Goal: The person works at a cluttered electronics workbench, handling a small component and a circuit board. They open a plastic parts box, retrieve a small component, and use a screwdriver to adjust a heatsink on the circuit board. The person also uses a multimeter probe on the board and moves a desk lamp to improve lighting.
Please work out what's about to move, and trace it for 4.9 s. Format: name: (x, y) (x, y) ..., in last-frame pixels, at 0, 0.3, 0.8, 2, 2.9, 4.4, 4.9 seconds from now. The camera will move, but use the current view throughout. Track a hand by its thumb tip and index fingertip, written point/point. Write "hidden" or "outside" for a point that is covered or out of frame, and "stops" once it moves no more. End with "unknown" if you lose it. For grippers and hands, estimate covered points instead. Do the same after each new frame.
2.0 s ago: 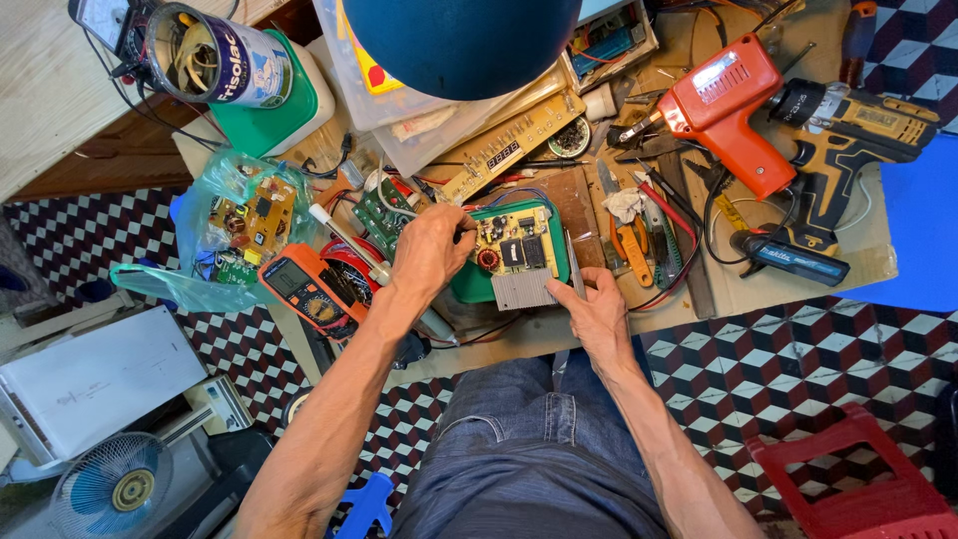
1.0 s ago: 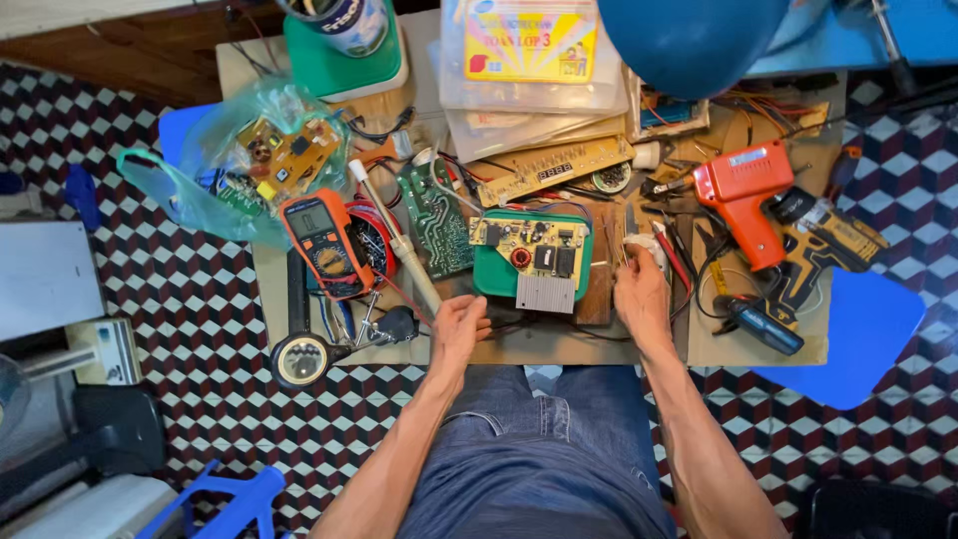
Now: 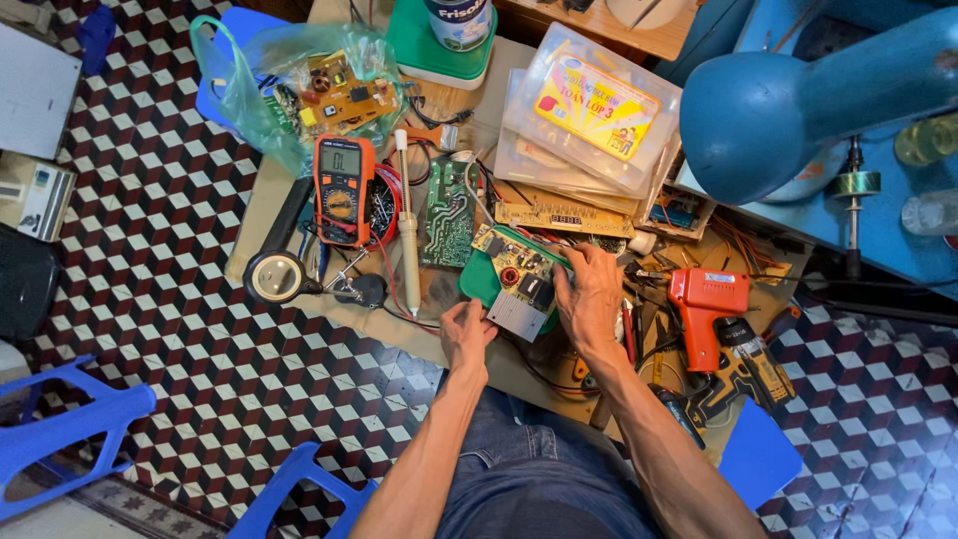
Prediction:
circuit board with silver heatsink: (521, 281) (524, 284) (531, 290) (536, 237) (479, 221) (487, 227) (490, 215)
white power cord: (469, 178) (469, 178) (469, 178) hidden hidden hidden (490, 111)
left hand: (476, 301)/(467, 304) (504, 319)/(494, 316) (502, 316)/(508, 308) (511, 183)/(547, 208) (437, 193)/(474, 176) (440, 196)/(478, 180) (443, 185)/(482, 171)
right hand: (555, 266)/(563, 249) (543, 282)/(554, 257) (553, 286)/(562, 276) (570, 247)/(574, 239) (561, 184)/(555, 187) (527, 144)/(528, 120) (525, 113)/(532, 117)

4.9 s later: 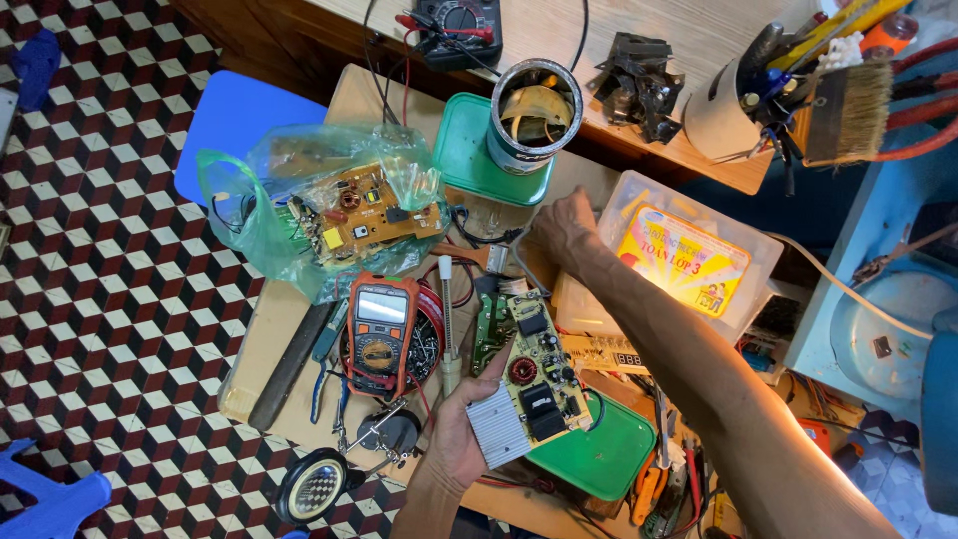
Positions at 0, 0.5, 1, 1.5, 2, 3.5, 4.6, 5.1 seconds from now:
circuit board with silver heatsink: (525, 383) (542, 378) (538, 425) (584, 455) (642, 466) (691, 450) stops
white power cord: (518, 247) (559, 204) (710, 298) (861, 433) (928, 366) stops
left hand: (488, 385)/(523, 344) (507, 372)/(541, 332) (503, 421)/(539, 375) (557, 439)/(582, 394) (641, 453)/(658, 407) (707, 449)/(717, 397) (694, 442)/(707, 390) (695, 446)/(702, 391)
right hand: (547, 233)/(552, 234) (595, 161)/(599, 156) (717, 266)/(723, 246) (748, 416)/(766, 406) (776, 497)/(798, 462) (735, 429)/(731, 417) (744, 422)/(740, 415) (736, 418)/(735, 411)

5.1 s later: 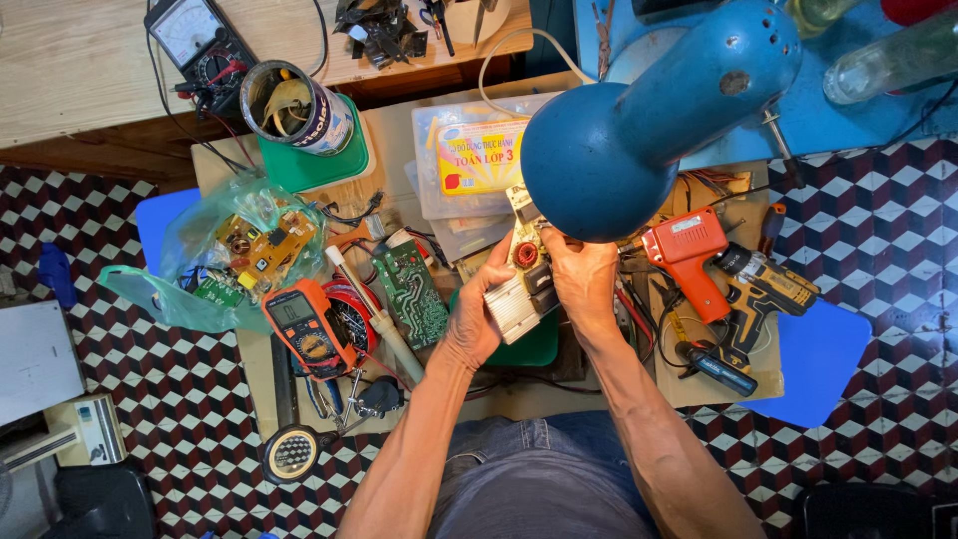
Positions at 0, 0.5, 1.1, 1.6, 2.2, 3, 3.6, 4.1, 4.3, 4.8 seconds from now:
circuit board with silver heatsink: (524, 273) (507, 277) (509, 264) (505, 248) (460, 249) (416, 230) (401, 279) (447, 339) (459, 345) (439, 361)
long narrow display circuit board: (540, 241) (540, 241) (540, 241) (540, 241) (540, 241) (503, 249) (517, 304) (538, 350) (549, 355) (534, 357)
white power cord: (493, 103) (493, 103) (493, 103) (493, 103) (499, 130) (524, 151) (521, 157) (536, 190) (539, 197) (487, 222)
left hand: (506, 268)/(526, 226) (472, 271)/(503, 240) (471, 266)/(460, 248) (511, 270)/(494, 239) (478, 264)/(461, 249) (413, 242)/(402, 224) (369, 274)/(374, 248) (419, 330)/(431, 309) (430, 337)/(444, 317) (409, 357)/(417, 344)
right hand: (545, 230)/(548, 226) (564, 236)/(548, 228) (518, 289)/(522, 272) (512, 279)/(514, 280) (473, 315)/(476, 292) (511, 326)/(526, 293) (536, 280)/(500, 303) (547, 364)/(551, 327) (554, 371)/(563, 336) (586, 308)/(589, 290)

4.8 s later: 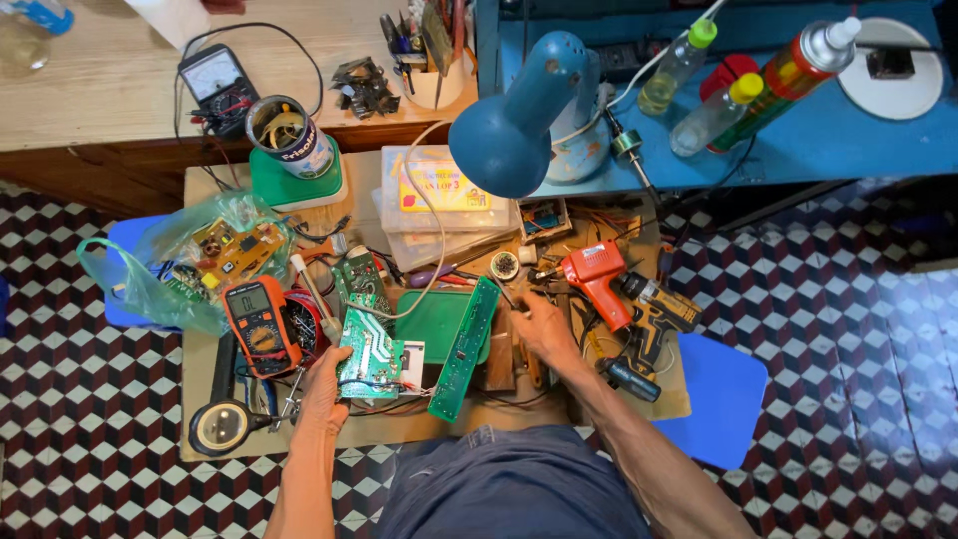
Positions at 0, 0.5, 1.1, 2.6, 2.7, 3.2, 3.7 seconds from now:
circuit board with silver heatsink: (376, 356) (389, 361) (374, 346) (413, 339) (412, 341) (419, 337) (433, 327)
long narrow display circuit board: (464, 349) (466, 333) (450, 315) (466, 310) (467, 310) (481, 313) (476, 308)
white power cord: (430, 208) (415, 204) (412, 190) (433, 187) (435, 187) (453, 191) (454, 196)
clear plastic box with yellow label: (446, 189) (446, 189) (453, 186) (418, 145) stops
plain clear plastic box: (446, 244) (446, 244) (437, 239) (411, 198) stops
small open parts box: (545, 219) (545, 219) (545, 219) (516, 209) (514, 208) (527, 212) (527, 212)
red soldering gun: (594, 273) (594, 273) (594, 273) (594, 273) (594, 273) (615, 254) (599, 245)
left hand: (347, 347)/(356, 339) (356, 356)/(364, 351) (341, 342)/(350, 339) (384, 334)/(393, 321) (383, 337)/(393, 324) (392, 331)/(400, 320) (409, 321)/(418, 310)
right hand: (511, 308)/(515, 297) (492, 237)/(493, 239) (469, 239)/(469, 237) (543, 251)/(541, 242) (538, 240)/(536, 230) (611, 266)/(619, 266) (581, 248)/(584, 242)

